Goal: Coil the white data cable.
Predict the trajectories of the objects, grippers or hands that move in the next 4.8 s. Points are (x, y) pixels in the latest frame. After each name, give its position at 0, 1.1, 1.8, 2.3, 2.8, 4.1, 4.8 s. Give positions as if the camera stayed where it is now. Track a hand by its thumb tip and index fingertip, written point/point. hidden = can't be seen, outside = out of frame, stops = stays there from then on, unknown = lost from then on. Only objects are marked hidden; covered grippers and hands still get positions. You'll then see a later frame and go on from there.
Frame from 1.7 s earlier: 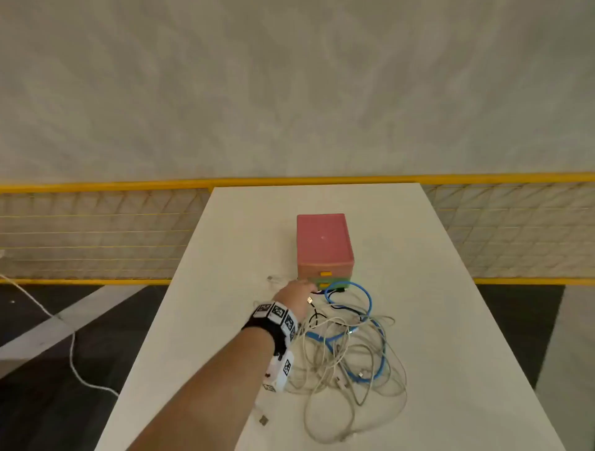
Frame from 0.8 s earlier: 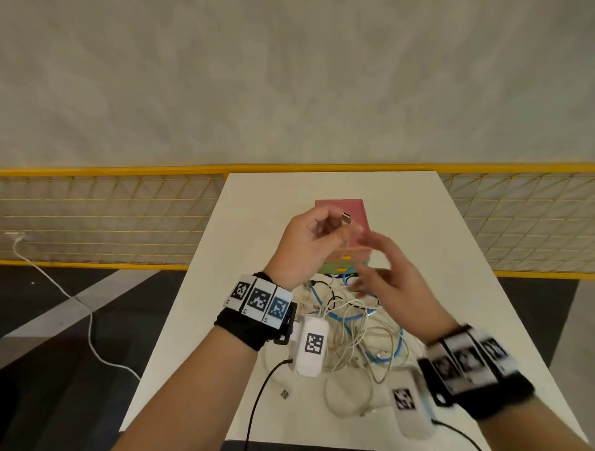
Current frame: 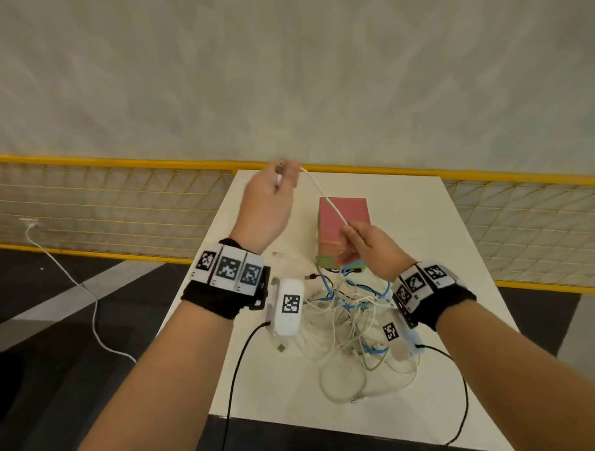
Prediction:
white data cable: (327, 199) (344, 215) (335, 184) (375, 220) outside outside (330, 423)
white data cable: hidden hidden hidden hidden hidden (358, 321) (347, 273)
left hand: (296, 158)/(298, 180) (337, 189)/(331, 197) (306, 144)/(304, 155) (322, 193)/(314, 210) (320, 226)/(336, 243) (328, 259)/(341, 267) (333, 201)/(333, 237)
right hand: (343, 225)/(344, 243) (347, 233)/(348, 251) (371, 248)/(368, 261) (373, 247)/(381, 205) (362, 359)/(391, 376) (342, 341)/(343, 347) (368, 298)/(363, 313)

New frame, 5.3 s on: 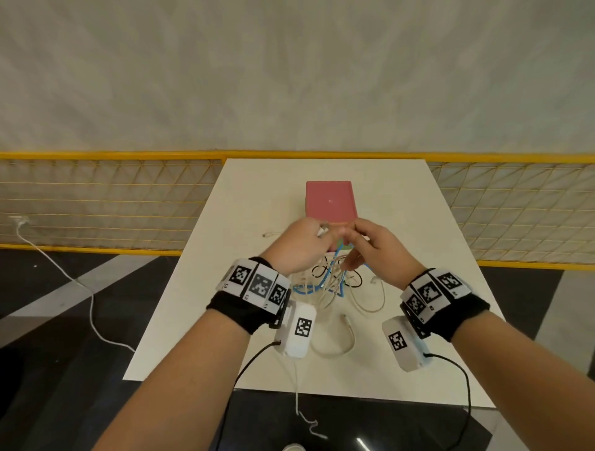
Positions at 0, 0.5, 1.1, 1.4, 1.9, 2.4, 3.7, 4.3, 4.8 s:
white data cable: (297, 386) (281, 385) (270, 380) (246, 394) (265, 385) (279, 366) (276, 353) (276, 386) (268, 362)
white data cable: (333, 260) (334, 247) (333, 196) (334, 213) (327, 200) (335, 193) (329, 176) (345, 202) (333, 149)
left hand: (344, 223)/(335, 247) (336, 220)/(346, 186) (290, 199)/(267, 182) (333, 218)/(334, 204) (315, 186)/(320, 176) (325, 179)/(323, 189) (297, 138)/(301, 148) (329, 190)/(326, 190) (284, 142)/(276, 149)
right hand: (346, 231)/(344, 244) (344, 226)/(344, 241) (363, 220)/(357, 234) (344, 220)/(339, 231) (343, 209)/(340, 223) (344, 205)/(341, 214) (357, 214)/(350, 217) (349, 222)/(352, 221) (363, 204)/(360, 214)

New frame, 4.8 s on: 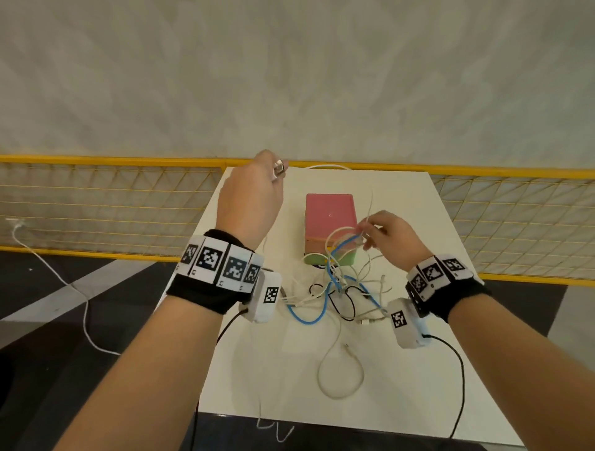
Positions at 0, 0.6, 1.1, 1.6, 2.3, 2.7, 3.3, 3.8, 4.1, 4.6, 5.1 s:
white data cable: (260, 400) (257, 413) (254, 422) outside outside outside outside (282, 438) (280, 427) (264, 438) (271, 421)
white data cable: (335, 167) (340, 207) (363, 245) (292, 329) hidden hidden hidden hidden hidden hidden hidden
white data cable: (322, 383) (322, 383) (322, 383) (322, 383) (325, 384) (335, 364) (338, 278) (348, 266) (329, 234) (342, 230) (348, 245)
left hand: (283, 162)/(274, 168) (323, 201)/(316, 205) (278, 192)/(280, 179) (329, 191)/(346, 213) (318, 234)/(320, 260) (320, 265)/(318, 268) (333, 233)/(342, 242) (352, 255)/(347, 269) (293, 187)/(295, 207) (323, 212)/(309, 158) (339, 225)/(338, 221)
right hand: (365, 223)/(361, 234) (343, 212)/(370, 152) (352, 243)/(353, 248) (283, 300)/(282, 312) (350, 362)/(357, 346) (351, 318)/(353, 321) (340, 284)/(335, 298) (352, 258)/(358, 276) (360, 264)/(359, 281) (364, 250)/(363, 272) (363, 252)/(360, 268)

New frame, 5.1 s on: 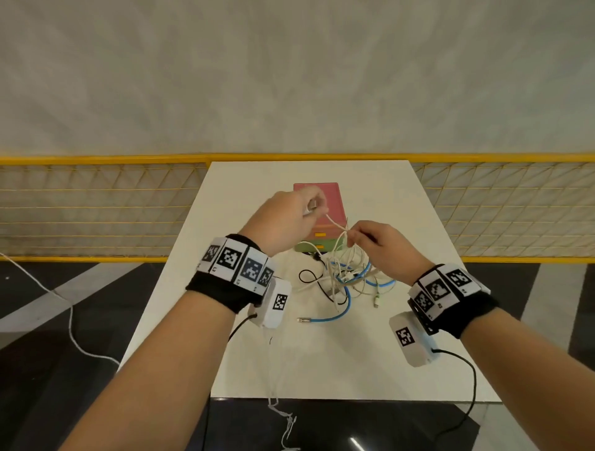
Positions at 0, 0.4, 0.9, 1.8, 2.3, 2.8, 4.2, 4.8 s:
white data cable: (272, 391) (277, 388) (278, 394) (284, 379) (263, 387) (275, 380) (269, 378) (266, 379)
white data cable: (337, 223) (330, 199) (347, 215) (338, 189) (314, 223) (342, 200) (332, 192) (324, 205)
left hand: (327, 204)/(326, 202) (304, 179)/(304, 185) (335, 204)/(337, 208) (327, 163)/(332, 171) (271, 148)/(267, 119) (328, 181)/(332, 188) (300, 171)/(303, 183) (308, 182)/(309, 190)
right hand: (351, 230)/(349, 246) (353, 230)/(350, 242) (350, 227)/(349, 234) (331, 223)/(335, 226) (349, 232)/(348, 247) (348, 233)/(353, 239) (371, 206)/(360, 206) (357, 235)/(343, 220)

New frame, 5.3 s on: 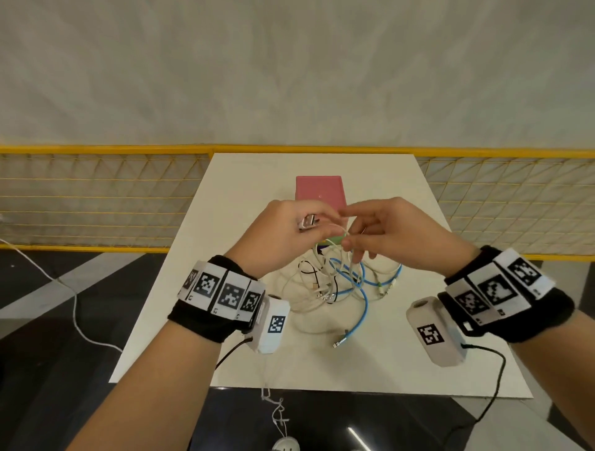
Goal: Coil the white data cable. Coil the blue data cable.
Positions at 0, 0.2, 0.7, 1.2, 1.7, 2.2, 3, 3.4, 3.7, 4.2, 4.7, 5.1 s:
white data cable: (267, 386) (269, 403) (292, 433) (286, 400) (290, 422) (293, 410) (289, 388) (271, 378) (274, 368) (283, 363) (262, 354) (264, 361)
white data cable: (346, 237) (303, 343) (338, 380) (323, 349) (340, 350) (345, 382) (325, 369) (312, 364) (312, 359) (315, 354) (300, 349) (303, 353)
blue data cable: (358, 284) (358, 284) (358, 284) (358, 284) (356, 287) (347, 295) (341, 242) (351, 230) (352, 185) (346, 174) (306, 118) (338, 118)
left hand: (343, 226)/(342, 220) (314, 199)/(312, 188) (324, 187)/(325, 197) (275, 170)/(286, 198) (306, 230)/(302, 250) (353, 210)/(346, 229) (334, 193)/(330, 210) (329, 182)/(330, 152) (317, 147)/(313, 163) (323, 153)/(317, 166) (248, 125)/(254, 147) (276, 149)/(282, 170)
right hand: (340, 244)/(330, 211) (340, 326)/(329, 316) (301, 267)/(296, 278) (355, 321)/(330, 312) (368, 322)/(362, 321) (340, 251)/(333, 249) (332, 194)/(335, 206) (340, 202)/(342, 220) (349, 199)/(351, 214) (338, 187)/(337, 193) (362, 165)/(347, 171) (377, 129)/(361, 139)

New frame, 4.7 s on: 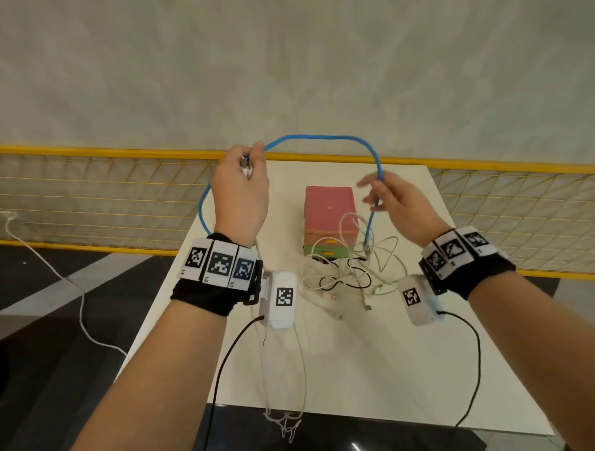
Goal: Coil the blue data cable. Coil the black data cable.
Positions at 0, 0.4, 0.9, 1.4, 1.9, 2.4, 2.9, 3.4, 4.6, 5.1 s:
white data cable: (265, 381) (267, 387) (281, 413) (288, 448) outside (277, 437) (260, 426) (258, 419) (277, 387) (274, 387)
white data cable: (305, 377) (308, 380) (331, 399) hidden hidden hidden hidden hidden hidden hidden
white data cable: hidden hidden hidden hidden hidden (378, 291) (341, 290) (292, 258) (334, 202) (332, 199)
blue data cable: (321, 138) (356, 138) (383, 215) outside outside (274, 449) (220, 382) (242, 396) (284, 367) (279, 364)
left hand: (259, 139)/(264, 161) (288, 164)/(293, 185) (367, 248)/(355, 255) (345, 213)/(345, 216) (333, 179)/(329, 219) (302, 208)/(290, 246) (284, 248)/(271, 251) (294, 234)/(302, 233) (325, 203)/(313, 227) (321, 188)/(314, 199)
right hand: (375, 181)/(359, 187) (393, 146)/(376, 156) (401, 165)/(391, 140) (345, 312)/(350, 305) (307, 298)/(303, 315) (338, 316)/(323, 321) (307, 325)/(303, 317) (309, 244)/(305, 234) (350, 198)/(351, 213) (348, 201)/(347, 216)

